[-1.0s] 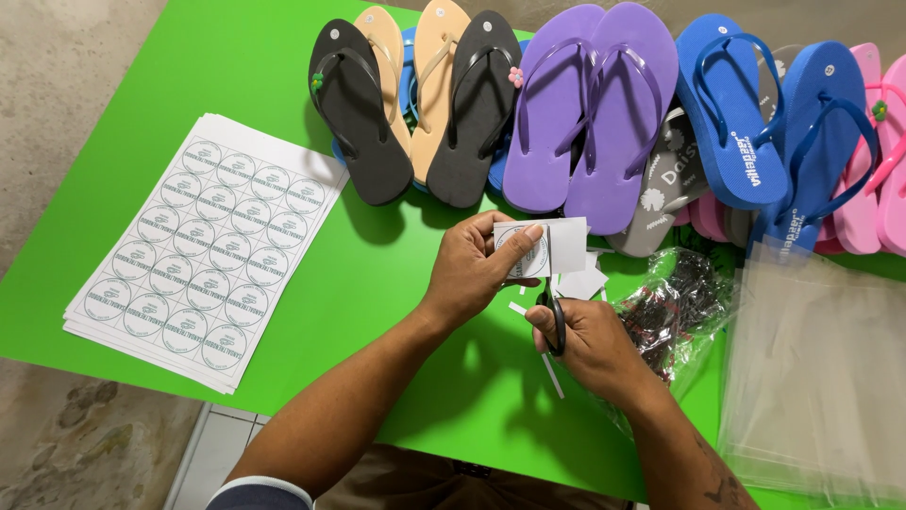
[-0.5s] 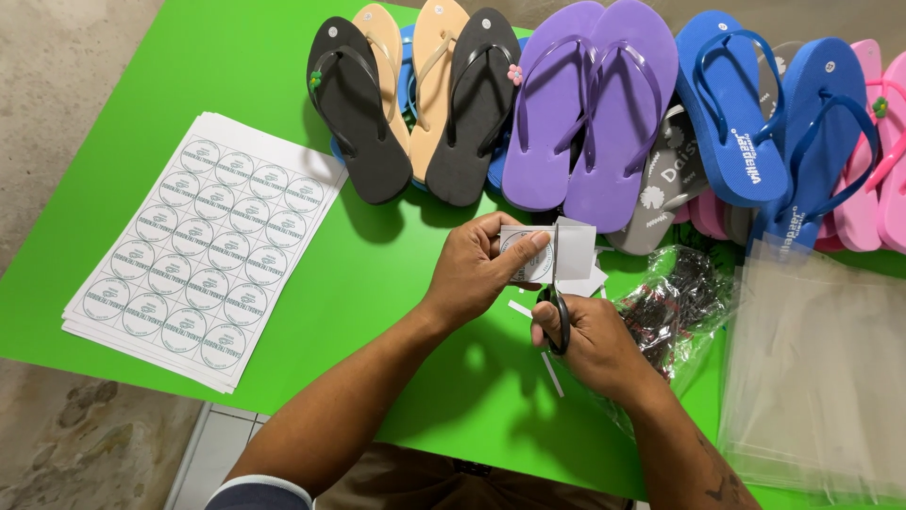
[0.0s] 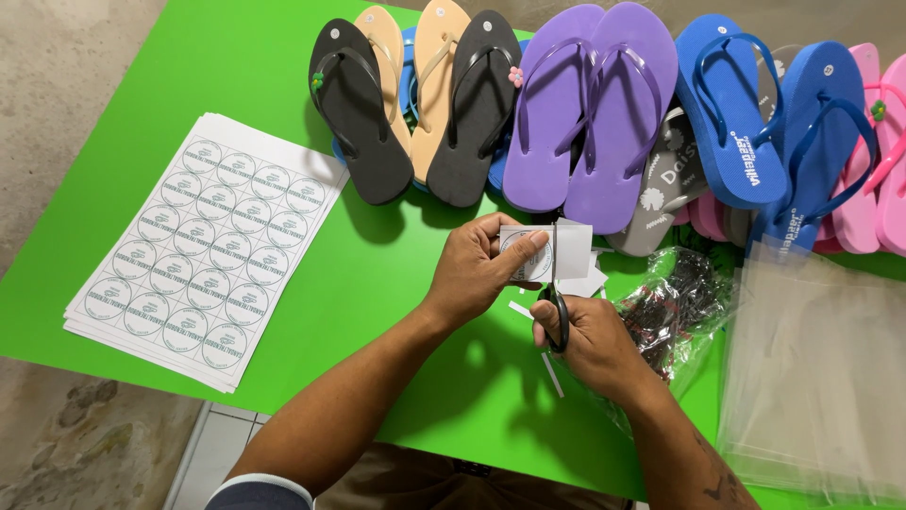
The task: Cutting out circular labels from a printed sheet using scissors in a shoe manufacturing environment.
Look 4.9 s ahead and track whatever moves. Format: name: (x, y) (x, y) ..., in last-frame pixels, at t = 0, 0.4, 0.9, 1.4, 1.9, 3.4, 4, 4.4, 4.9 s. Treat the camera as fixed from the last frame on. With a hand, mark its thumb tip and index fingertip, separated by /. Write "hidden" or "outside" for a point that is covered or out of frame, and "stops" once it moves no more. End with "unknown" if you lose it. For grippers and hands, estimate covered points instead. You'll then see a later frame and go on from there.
black-handled scissors: (555, 293) (554, 291) (556, 288) (573, 280) (633, 272) (549, 296) stops
small stack of printed paper labels: (531, 254) (530, 252) (532, 249) (537, 247) (533, 269) (521, 231) stops
left hand: (539, 235)/(532, 242) (537, 234)/(531, 242) (547, 232)/(541, 239) (556, 231)/(548, 238) (560, 286)/(554, 228) (525, 223)/(511, 232) stops
right hand: (535, 297)/(537, 345) (531, 295)/(535, 344) (533, 289)/(538, 346) (563, 270)/(551, 331) (563, 277)/(595, 258) (545, 302)/(531, 348) stops

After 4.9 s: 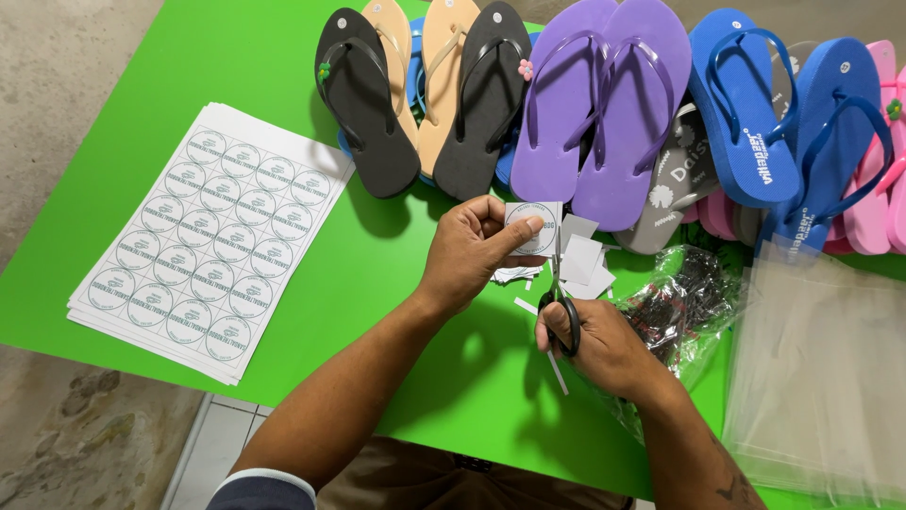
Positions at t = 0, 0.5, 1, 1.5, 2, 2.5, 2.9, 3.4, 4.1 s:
left hand: (537, 222)/(520, 231) (536, 222)/(519, 231) (535, 219)/(520, 227) (534, 217)/(520, 225) (541, 219)/(532, 227) (543, 228)/(535, 231) stops

